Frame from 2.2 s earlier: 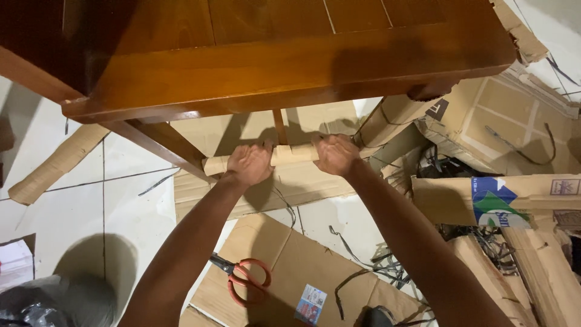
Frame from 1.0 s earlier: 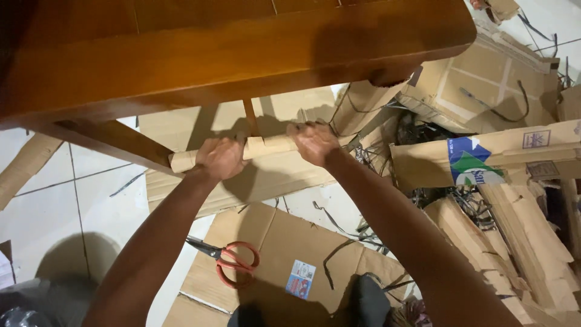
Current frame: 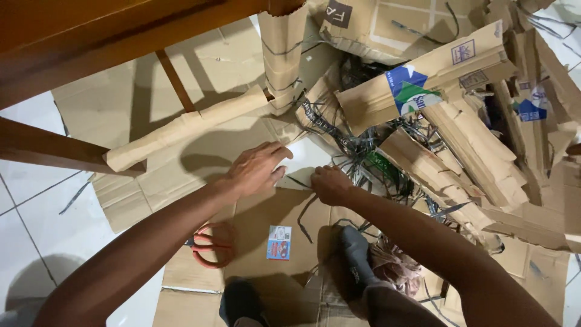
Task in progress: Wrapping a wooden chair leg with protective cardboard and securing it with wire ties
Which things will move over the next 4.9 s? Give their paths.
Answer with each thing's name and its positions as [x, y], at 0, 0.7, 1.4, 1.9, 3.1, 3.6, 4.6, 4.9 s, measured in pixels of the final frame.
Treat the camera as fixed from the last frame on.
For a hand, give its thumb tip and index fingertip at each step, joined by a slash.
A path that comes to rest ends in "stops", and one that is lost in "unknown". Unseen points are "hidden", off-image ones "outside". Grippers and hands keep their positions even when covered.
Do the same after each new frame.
rolled cardboard sleeve: [189, 126] [189, 126] [189, 126] [189, 126] [195, 122] [189, 120] [180, 114] [180, 114]
thin black tie strip: [307, 185] [282, 151] [261, 149] [241, 142] [250, 117] [251, 121] [249, 101] [250, 107]
left hand: [283, 169]/[287, 157] [261, 148]/[262, 151] [211, 141]/[207, 151] [233, 144]/[221, 154] [242, 122]/[236, 116] [247, 90]/[245, 108] [245, 90]/[244, 95] [249, 101]/[249, 92]
right hand: [319, 192]/[318, 185] [299, 151]/[299, 152] [309, 153]/[311, 157] [247, 152]/[241, 146] [253, 107]/[256, 110] [253, 104]/[257, 111] [255, 113]/[252, 117] [255, 118]/[254, 117]

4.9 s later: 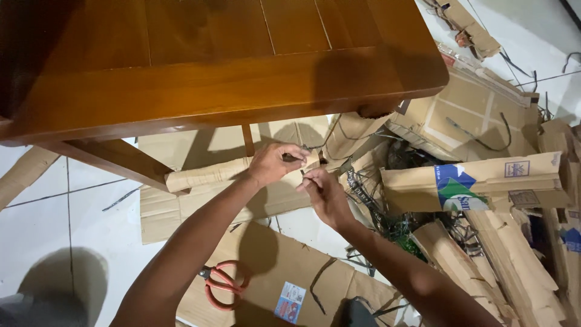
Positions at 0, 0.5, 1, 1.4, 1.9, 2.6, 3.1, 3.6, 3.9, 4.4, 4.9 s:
left hand: [304, 165]/[306, 155] [301, 167]/[306, 159] [299, 166]/[307, 160] [300, 166]/[306, 160] [298, 171]/[306, 149] [299, 168]/[305, 154] [301, 164]/[304, 152] [306, 175]/[303, 166] [307, 172]/[304, 166] [300, 163]/[301, 157] [296, 149]/[297, 147]
right hand: [306, 183]/[304, 180] [311, 194]/[301, 177] [306, 185]/[299, 177] [310, 183]/[302, 180] [307, 174]/[302, 170] [304, 167]/[307, 166] [306, 175]/[304, 179] [309, 167]/[308, 173] [308, 168]/[308, 172] [310, 169]/[307, 172] [310, 184]/[308, 185]

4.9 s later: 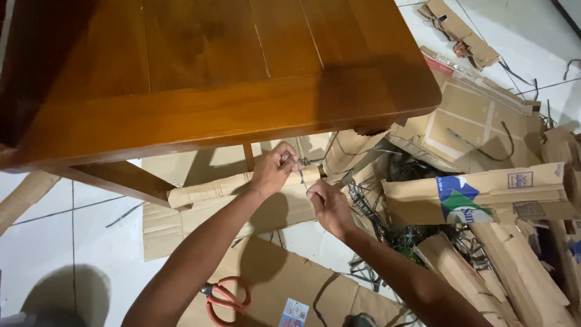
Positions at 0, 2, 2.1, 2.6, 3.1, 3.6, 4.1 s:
left hand: [294, 160]/[295, 158] [298, 174]/[299, 171] [299, 174]/[299, 170] [298, 172]/[297, 171] [300, 172]/[299, 170] [298, 172]/[298, 173] [295, 174]/[296, 173]
right hand: [309, 194]/[307, 195] [308, 200]/[306, 196] [307, 198]/[307, 197] [310, 193]/[303, 190] [305, 189]/[299, 180] [306, 181]/[301, 179] [303, 172]/[306, 174]

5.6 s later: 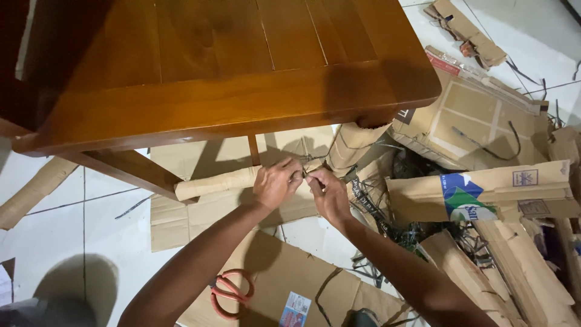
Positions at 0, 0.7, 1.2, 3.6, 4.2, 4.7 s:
thin black tie strip: hidden hidden hidden [380, 265] [396, 276] [381, 240]
left hand: [298, 175]/[295, 177] [296, 170]/[294, 170] [298, 171]/[294, 170] [338, 250]/[343, 249] [355, 254]/[366, 245] [368, 241]/[372, 230]
right hand: [307, 177]/[305, 177] [314, 191]/[313, 196] [314, 191]/[305, 190] [390, 268]/[387, 267] [401, 291]/[399, 286] [397, 252]/[390, 244]

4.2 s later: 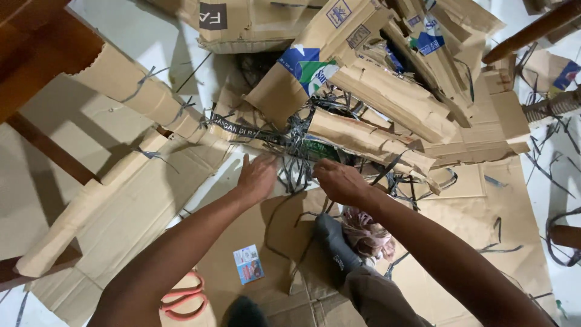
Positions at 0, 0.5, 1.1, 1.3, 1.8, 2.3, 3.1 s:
thin black tie strip: [307, 171] [265, 154] [239, 159] [246, 163] [230, 151] [203, 179] [158, 214]
left hand: [271, 178]/[276, 164] [255, 162]/[255, 151] [238, 174]/[235, 162] [242, 185]/[243, 174] [231, 158]/[226, 143] [203, 177]/[203, 174] [141, 221]/[141, 216]
right hand: [317, 179]/[314, 177] [280, 154]/[273, 152] [239, 136]/[248, 154] [254, 120]/[250, 136] [231, 153]/[246, 168] [211, 187]/[215, 191] [182, 215]/[179, 213]

